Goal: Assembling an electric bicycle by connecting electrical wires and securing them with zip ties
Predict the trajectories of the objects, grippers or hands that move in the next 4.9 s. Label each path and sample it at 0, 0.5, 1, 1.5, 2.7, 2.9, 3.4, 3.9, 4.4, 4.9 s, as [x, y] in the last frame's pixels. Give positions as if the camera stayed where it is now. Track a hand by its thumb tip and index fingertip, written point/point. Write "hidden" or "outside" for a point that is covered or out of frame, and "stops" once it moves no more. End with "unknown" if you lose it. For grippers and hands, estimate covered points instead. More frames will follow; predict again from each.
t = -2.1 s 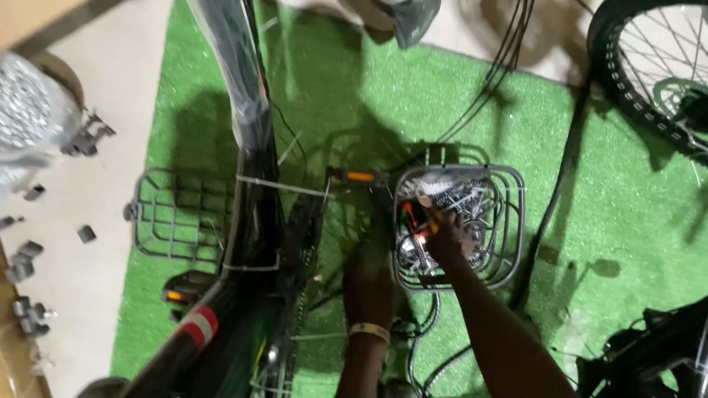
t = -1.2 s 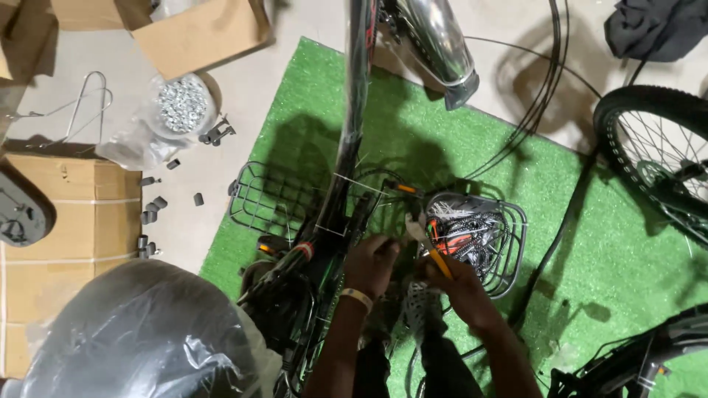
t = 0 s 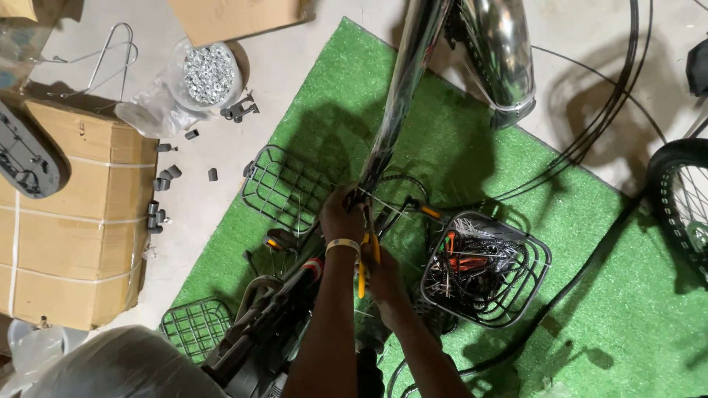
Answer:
yellow-handled cutting pliers: [367, 241] [371, 237] [369, 237] [372, 236] [366, 264] [364, 283] [361, 282] [359, 280] [356, 285] [367, 342]
left hand: [363, 204]/[359, 186] [358, 204]/[356, 184] [361, 201]/[359, 181] [359, 202]/[358, 182] [336, 238]/[341, 224] [324, 262]/[330, 245] [352, 300]/[338, 278] [346, 304]/[339, 285] [358, 325]/[339, 306] [323, 354]/[320, 342]
right hand: [365, 243]/[357, 253] [356, 237]/[354, 253] [355, 240]/[353, 250] [363, 235]/[359, 248] [351, 272]/[351, 282] [358, 292]/[354, 308] [356, 304]/[356, 299] [354, 297]/[350, 295] [350, 294]/[350, 304] [369, 369]/[366, 362]

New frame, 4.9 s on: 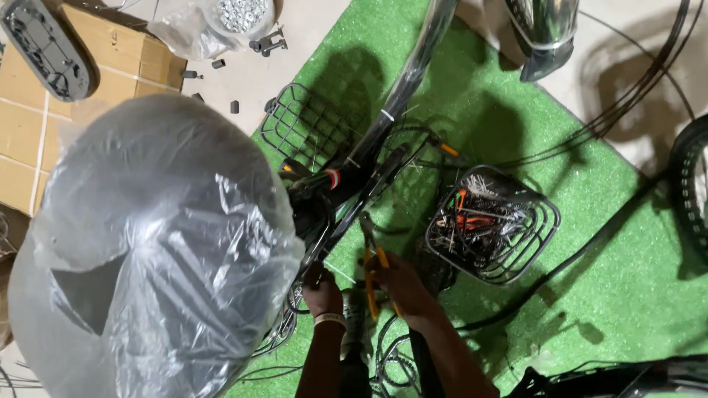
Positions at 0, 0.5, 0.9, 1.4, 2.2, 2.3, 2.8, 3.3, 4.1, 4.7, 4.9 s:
yellow-handled cutting pliers: [373, 250] [340, 291] [364, 323] [401, 313] [371, 270] [372, 264] [360, 268] [352, 267] [348, 262] [346, 275] [357, 274]
left hand: [325, 272]/[324, 261] [325, 275]/[326, 270] [365, 299]/[362, 281] [396, 303]/[394, 289] [350, 260]/[345, 250] [355, 254]/[348, 239] [353, 257]/[355, 248] [347, 261]/[350, 254] [342, 254]/[346, 249] [347, 262]/[350, 251] [353, 270]/[354, 264]
right hand: [371, 274]/[370, 268] [330, 301]/[338, 299] [359, 332]/[361, 338] [390, 330]/[388, 319] [377, 288]/[368, 273] [378, 283]/[370, 265] [360, 287]/[352, 270] [352, 283]/[349, 277] [344, 281]/[344, 264] [342, 287]/[346, 260] [358, 299]/[350, 285]

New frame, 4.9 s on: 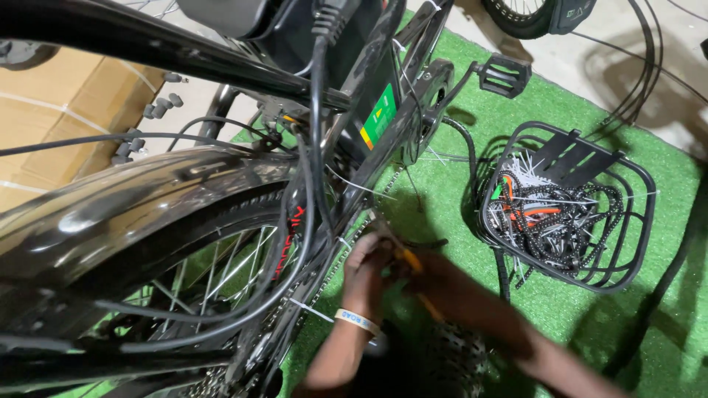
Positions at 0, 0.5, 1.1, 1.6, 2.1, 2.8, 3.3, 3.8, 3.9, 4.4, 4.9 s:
yellow-handled cutting pliers: [398, 248] [420, 242] [407, 238] [409, 235] [399, 239] [394, 232] [394, 233] [409, 251] [411, 259] [367, 284] [357, 287]
left hand: [389, 247]/[388, 238] [421, 255]/[411, 246] [411, 266]/[418, 265] [367, 279]/[370, 279] [393, 244]/[393, 240] [384, 239]/[385, 233] [385, 241]/[383, 232] [413, 256]/[399, 242] [407, 269]/[394, 261] [363, 291]/[352, 276] [357, 295]/[342, 280]
right hand: [403, 297]/[387, 272] [444, 240]/[423, 236] [426, 236]/[401, 230] [433, 244]/[408, 232] [419, 248]/[395, 238] [415, 240]/[388, 236] [407, 242]/[398, 215] [421, 251]/[410, 248] [427, 256]/[423, 262] [397, 283]/[368, 277] [379, 287]/[367, 285]

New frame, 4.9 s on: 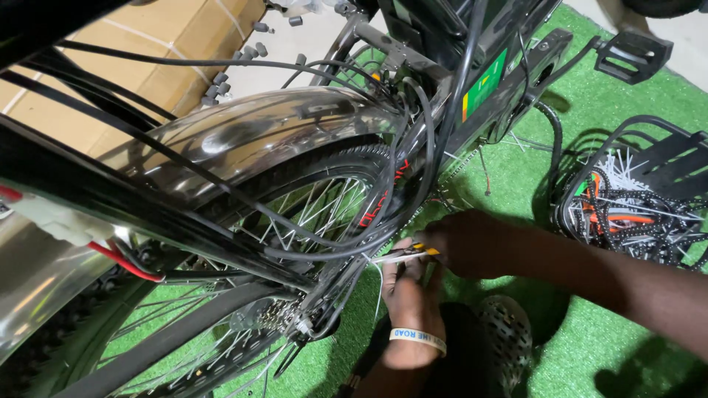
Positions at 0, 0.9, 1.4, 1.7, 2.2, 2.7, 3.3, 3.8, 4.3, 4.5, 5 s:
yellow-handled cutting pliers: [418, 252] [417, 249] [497, 230] [510, 253] [500, 247] stops
left hand: [418, 259]/[406, 242] [420, 255]/[415, 235] [472, 241]/[459, 221] [462, 216]/[450, 222] [454, 251]/[449, 228] [544, 230]/[533, 204] [616, 225]/[621, 198] [676, 152]/[653, 152] unknown
right hand: [441, 255]/[429, 251] [436, 249]/[434, 233] [509, 245]/[510, 239] [509, 260]/[517, 274] [541, 224]/[554, 231] [582, 259]/[576, 241] [605, 237]/[624, 222] [528, 279]/[529, 280] unknown

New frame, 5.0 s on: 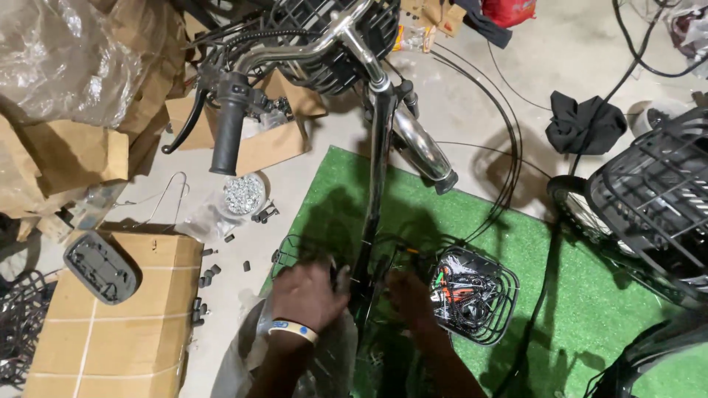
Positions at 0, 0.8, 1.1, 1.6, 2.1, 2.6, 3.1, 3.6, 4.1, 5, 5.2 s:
left hand: [350, 274]/[329, 276] [374, 237]/[373, 237] [373, 208]/[370, 200] [365, 201]/[367, 203] [365, 210]/[369, 206] [357, 214]/[364, 223] [373, 192]/[371, 205] [365, 205]/[364, 216] [366, 221]/[363, 220] [361, 213]/[364, 224] [363, 213]/[365, 224]
right hand: [406, 270]/[398, 274] [388, 220]/[391, 208] [373, 209]/[372, 209] [421, 199]/[422, 204] [389, 259]/[382, 251] [448, 236]/[446, 233] [392, 207]/[393, 199] [375, 240]/[375, 234] [371, 246]/[370, 236] [367, 249]/[366, 245] [367, 247]/[366, 242]

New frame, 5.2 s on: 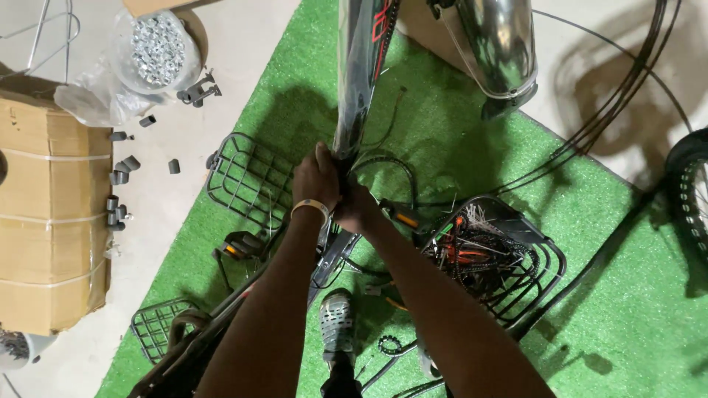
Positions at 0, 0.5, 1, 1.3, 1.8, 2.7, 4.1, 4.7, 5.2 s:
white zip tie: hidden hidden hidden hidden hidden [434, 260] [330, 213] [322, 196] hidden
left hand: [324, 144]/[329, 161] [325, 156]/[321, 158] [315, 179]/[317, 183] [271, 249]/[276, 240] [251, 274]/[258, 263] [432, 290]/[432, 272] [318, 182]/[320, 170] [305, 192]/[310, 178] [321, 159]/[329, 145]
right hand: [327, 202]/[330, 190] [341, 208]/[341, 195] [310, 313]/[310, 320] [367, 361]/[364, 371] [353, 343]/[354, 327] [462, 256]/[467, 248] [318, 254]/[322, 245] [356, 145]/[360, 142] [344, 149]/[342, 149]

